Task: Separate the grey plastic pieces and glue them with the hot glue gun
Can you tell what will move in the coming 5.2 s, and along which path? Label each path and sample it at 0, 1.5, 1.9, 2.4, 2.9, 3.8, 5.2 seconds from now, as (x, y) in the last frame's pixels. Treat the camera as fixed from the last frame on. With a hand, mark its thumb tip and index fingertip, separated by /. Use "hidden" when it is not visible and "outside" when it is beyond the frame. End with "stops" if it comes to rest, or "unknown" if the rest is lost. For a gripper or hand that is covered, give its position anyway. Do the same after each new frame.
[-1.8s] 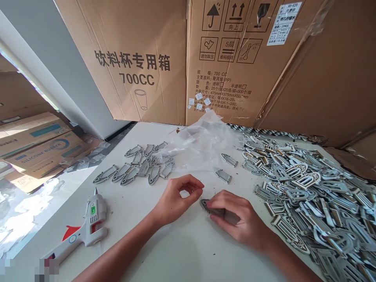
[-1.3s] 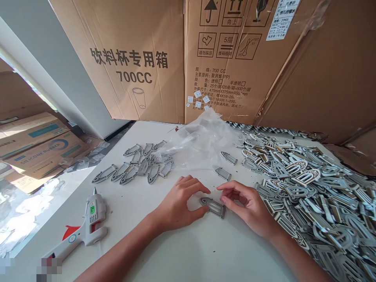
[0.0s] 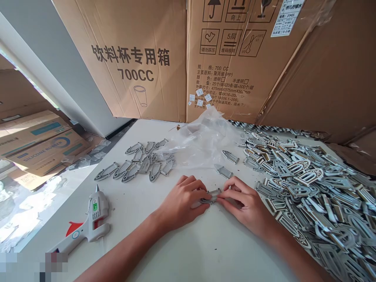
grey arch-shaped plastic piece: (211, 196) (215, 174) stops
grey arch-shaped plastic piece: (230, 157) (241, 173) (220, 198) (212, 207) stops
left hand: (208, 204)/(212, 202) (197, 191)/(205, 186) (202, 193)/(206, 188) (199, 191)/(206, 187) (189, 198)/(195, 190) (202, 181)/(202, 183) (206, 210)/(209, 206)
right hand: (220, 198)/(219, 203) (242, 173)/(240, 168) (228, 192)/(225, 195) (218, 197)/(213, 200) (215, 204)/(213, 200) (220, 199)/(214, 194) (220, 207)/(221, 210)

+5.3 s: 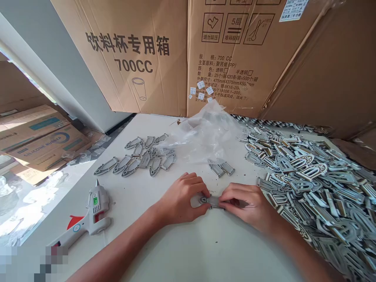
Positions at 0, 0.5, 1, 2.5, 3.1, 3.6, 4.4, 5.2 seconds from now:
grey arch-shaped plastic piece: (211, 201) (212, 200) (212, 191) (211, 170) stops
grey arch-shaped plastic piece: hidden hidden hidden (264, 177) (220, 206) (223, 210) (216, 201) (215, 183)
left hand: (207, 206)/(209, 201) (210, 206)/(214, 208) (206, 198)/(213, 192) (199, 170)/(199, 168) (209, 185)/(207, 184) (212, 196)/(213, 197) (209, 189)/(207, 188) (208, 184)/(203, 183)
right hand: (221, 203)/(221, 206) (220, 209)/(216, 210) (222, 197)/(216, 198) (260, 180)/(253, 177) (219, 199)/(213, 199) (216, 197)/(212, 194) (226, 205)/(218, 212) (234, 179)/(224, 172)

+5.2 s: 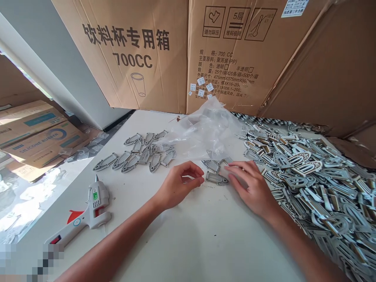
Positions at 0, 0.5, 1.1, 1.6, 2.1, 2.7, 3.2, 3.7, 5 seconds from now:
grey arch-shaped plastic piece: hidden (252, 159) (207, 198) (210, 199) (207, 198) (207, 196) (206, 196) (206, 196) (212, 177)
left hand: (208, 179)/(203, 178) (210, 180)/(203, 176) (208, 178)/(201, 175) (212, 189)/(208, 186) (207, 176)/(201, 176) (205, 172)/(198, 174) (206, 173)/(198, 174) stops
right hand: (233, 175)/(224, 169) (259, 161)/(252, 155) (216, 203)/(211, 204) (217, 193)/(216, 191) (219, 194)/(213, 199) (218, 200)/(209, 206) (215, 196)/(205, 198) (216, 195)/(205, 199) (223, 183)/(215, 177)

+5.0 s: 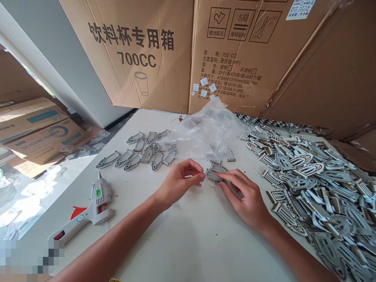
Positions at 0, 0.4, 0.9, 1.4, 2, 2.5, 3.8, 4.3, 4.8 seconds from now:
grey arch-shaped plastic piece: hidden hidden hidden hidden hidden hidden (238, 176) (207, 196) (209, 199)
left hand: (210, 174)/(202, 175) (212, 178)/(204, 177) (214, 183)/(206, 180) (211, 183)/(205, 181) (211, 179)/(203, 178) (207, 173)/(199, 174) (210, 178)/(201, 174) (213, 183)/(201, 175) (216, 188)/(209, 183)
right hand: (225, 183)/(217, 177) (223, 182)/(217, 181) (215, 196)/(212, 190) (217, 192)/(215, 190) (217, 192)/(213, 190) (223, 191)/(215, 199) (243, 179)/(239, 176) (220, 202)/(215, 206) (215, 194)/(209, 181)

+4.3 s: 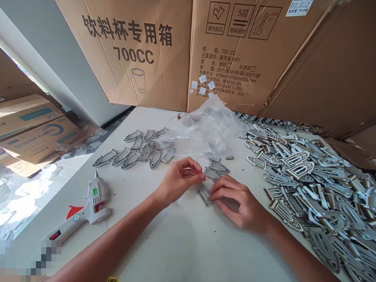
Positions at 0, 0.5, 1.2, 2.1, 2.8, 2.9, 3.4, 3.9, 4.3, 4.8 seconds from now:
grey arch-shaped plastic piece: (205, 194) (207, 197) (205, 194) (207, 196) (208, 198) (209, 198) (210, 199) (215, 199) (244, 169) (241, 171)
left hand: (211, 181)/(199, 173) (215, 185)/(208, 181) (209, 176)/(199, 171) (210, 176)/(199, 171) (209, 176)/(199, 172) (209, 177)/(199, 172) (209, 177)/(199, 171) (209, 174)/(199, 172) (209, 175)/(199, 173) (211, 182)/(201, 176)
right hand: (218, 199)/(214, 203) (213, 192)/(208, 179) (213, 192)/(207, 193) (213, 192)/(206, 195) (215, 196)/(207, 199) (214, 197)/(207, 200) (215, 196)/(209, 197) (213, 203)/(207, 194) (237, 170)/(241, 166) (255, 166)/(249, 157)

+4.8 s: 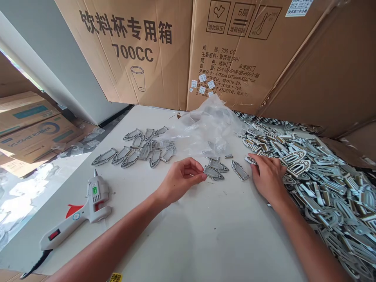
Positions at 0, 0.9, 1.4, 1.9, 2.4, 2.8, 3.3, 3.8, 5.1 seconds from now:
grey arch-shaped plastic piece: (253, 161) (214, 186) (212, 191) (211, 192) (227, 180) (225, 199) (221, 208) stops
left hand: (212, 180)/(202, 174) (214, 179)/(204, 176) (215, 188)/(212, 188) (215, 192)/(211, 189) (210, 183)/(208, 181) (208, 190)/(212, 185) (209, 189)/(208, 186) (206, 186)/(203, 184) (205, 183)/(204, 182)
right hand: (254, 165)/(248, 156) (218, 180)/(213, 173) (215, 184)/(210, 176) (216, 184)/(211, 176) (228, 177)/(225, 167) (227, 192)/(219, 184) (220, 199)/(215, 196) (256, 170)/(259, 166) (255, 164)/(254, 160)

